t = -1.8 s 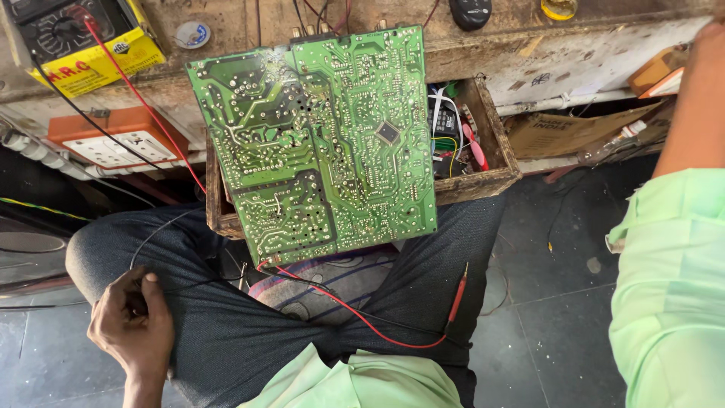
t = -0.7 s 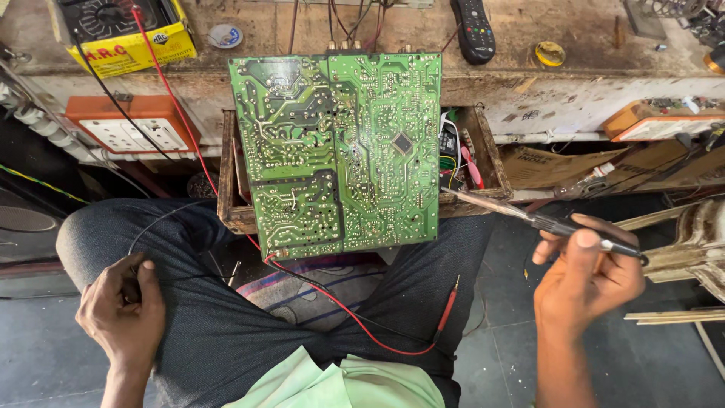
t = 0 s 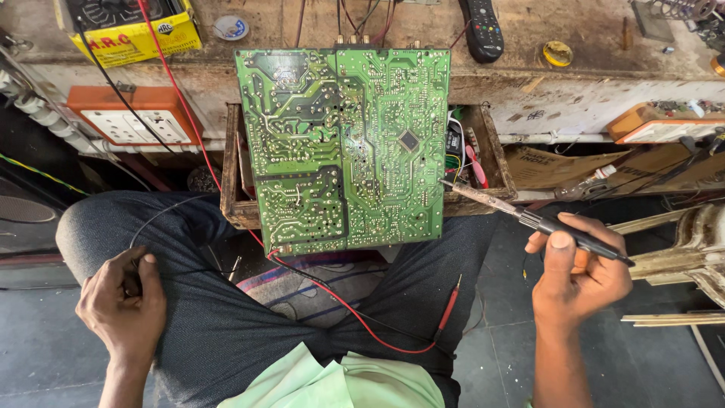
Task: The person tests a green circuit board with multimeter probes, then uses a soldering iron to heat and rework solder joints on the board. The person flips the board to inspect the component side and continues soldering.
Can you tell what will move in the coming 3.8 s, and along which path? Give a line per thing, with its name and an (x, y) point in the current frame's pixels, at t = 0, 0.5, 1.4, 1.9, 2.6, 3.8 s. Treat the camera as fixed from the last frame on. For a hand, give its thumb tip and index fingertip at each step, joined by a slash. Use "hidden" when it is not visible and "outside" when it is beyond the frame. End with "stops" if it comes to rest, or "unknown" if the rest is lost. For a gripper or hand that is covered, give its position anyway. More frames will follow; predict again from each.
black-handled soldering iron: (537, 222) (541, 210) (538, 209) (540, 210) (532, 217) (541, 207)
right hand: (559, 233)/(565, 222) (552, 218)/(568, 212) (555, 213)/(567, 207) (563, 225)/(569, 217) (549, 237)/(561, 223) (563, 221)/(572, 215)

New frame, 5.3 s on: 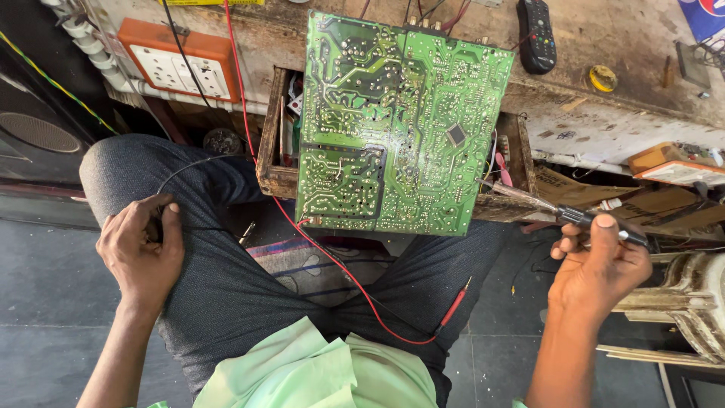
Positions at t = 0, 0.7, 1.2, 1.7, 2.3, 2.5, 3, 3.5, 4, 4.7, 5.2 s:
black-handled soldering iron: (569, 214) (563, 210) (561, 211) (574, 210) (529, 218) (527, 214) (533, 222) (532, 215) (533, 217) (515, 227) (515, 228)
right hand: (603, 216)/(596, 224) (599, 213)/(585, 215) (593, 211)/(577, 218) (625, 216)/(605, 221) (563, 236)/(568, 224) (558, 231)/(561, 221) (563, 242)/(567, 232) (560, 236)/(563, 225) (559, 239)/(563, 227) (531, 248)/(551, 231) (527, 250)/(547, 234)

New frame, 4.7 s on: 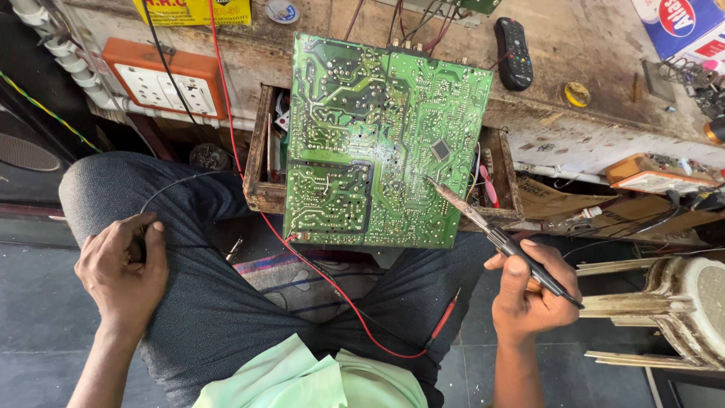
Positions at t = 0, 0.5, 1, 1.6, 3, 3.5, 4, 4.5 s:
black-handled soldering iron: (500, 239) (499, 240) (495, 248) (548, 256) (533, 271) (420, 319) (368, 313) (343, 294)
left hand: (152, 226)/(152, 223) (153, 226)/(153, 223) (145, 232)/(142, 229) (150, 226)/(135, 216) (142, 239)/(132, 235) (401, 350)/(406, 305) (383, 325)/(387, 285) (343, 310)/(354, 292)
right hand: (515, 259)/(534, 243) (512, 261)/(530, 245) (502, 265)/(522, 250) (587, 259)/(567, 280) (568, 280)/(546, 284) (462, 339)/(446, 313) (404, 342)/(402, 317) (406, 337)/(390, 307)

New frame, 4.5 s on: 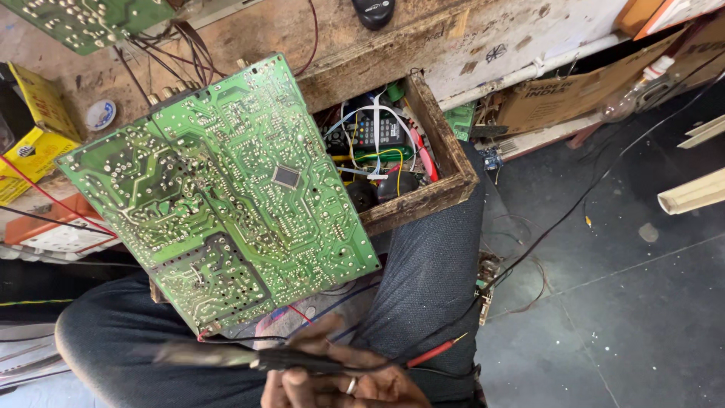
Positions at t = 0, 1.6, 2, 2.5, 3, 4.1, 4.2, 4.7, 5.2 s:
black-handled soldering iron: (272, 359) hidden (83, 389) (125, 407) (191, 370) (300, 344) (338, 359) (398, 338) (413, 307)
green-handled wire cutters: hidden hidden hidden hidden hidden (579, 281) outside outside outside
wooden drawer: (387, 156) (353, 124) (397, 177) stops
right hand: (346, 385)/(322, 356) (383, 197)/(384, 183) (393, 199)/(379, 183) (310, 225)/(289, 223) (335, 213)/(324, 229) (613, 287)/(583, 258) (597, 380)/(550, 366) outside outside

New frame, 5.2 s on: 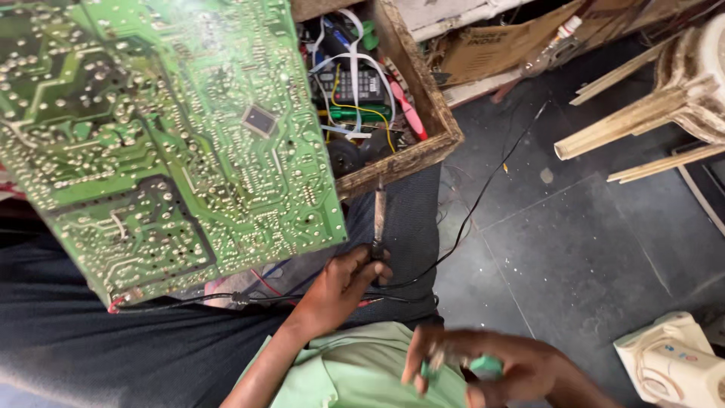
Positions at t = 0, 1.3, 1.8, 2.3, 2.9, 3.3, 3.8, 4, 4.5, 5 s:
black-handled soldering iron: (377, 247) (357, 230) (357, 226) (359, 219) (360, 217) (360, 218) (359, 218) (360, 219) (366, 200) (371, 202)
green-handled wire cutters: (455, 365) (431, 195) (430, 196) (433, 193) (438, 193) (431, 197) (434, 193) (435, 194) (434, 186) (441, 179)
left hand: (381, 267)/(385, 265) (347, 240)/(361, 248) (343, 239)/(353, 249) (343, 241)/(352, 246) (344, 241)/(352, 247) (344, 240)/(352, 247) (344, 240)/(351, 248) (343, 239)/(350, 245) (345, 233)/(351, 233) (350, 239)/(346, 220)
right hand: (466, 388)/(410, 362) (433, 210)/(441, 178) (433, 213)/(441, 175) (435, 213)/(441, 166) (441, 211)/(445, 173) (437, 219)/(437, 166) (439, 211)/(445, 165) (442, 207)/(448, 169) (435, 195)/(446, 152) (444, 193)/(445, 162)

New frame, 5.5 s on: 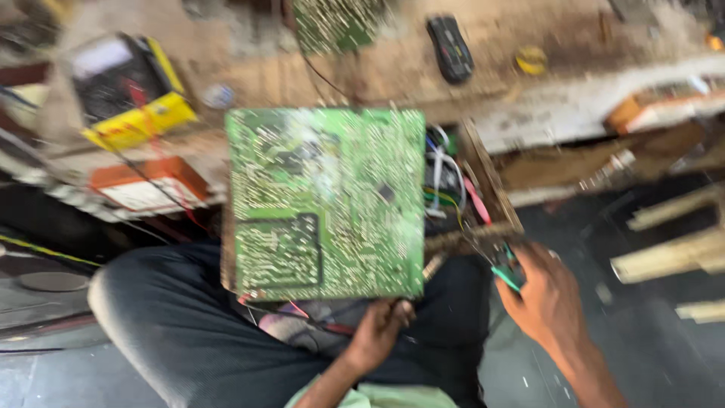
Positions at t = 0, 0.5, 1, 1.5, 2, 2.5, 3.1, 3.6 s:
right hand: (501, 279)/(510, 249) (494, 283)/(498, 245) (495, 283)/(494, 244) (494, 283)/(491, 246) (496, 287)/(492, 243) (496, 280)/(497, 242) stops

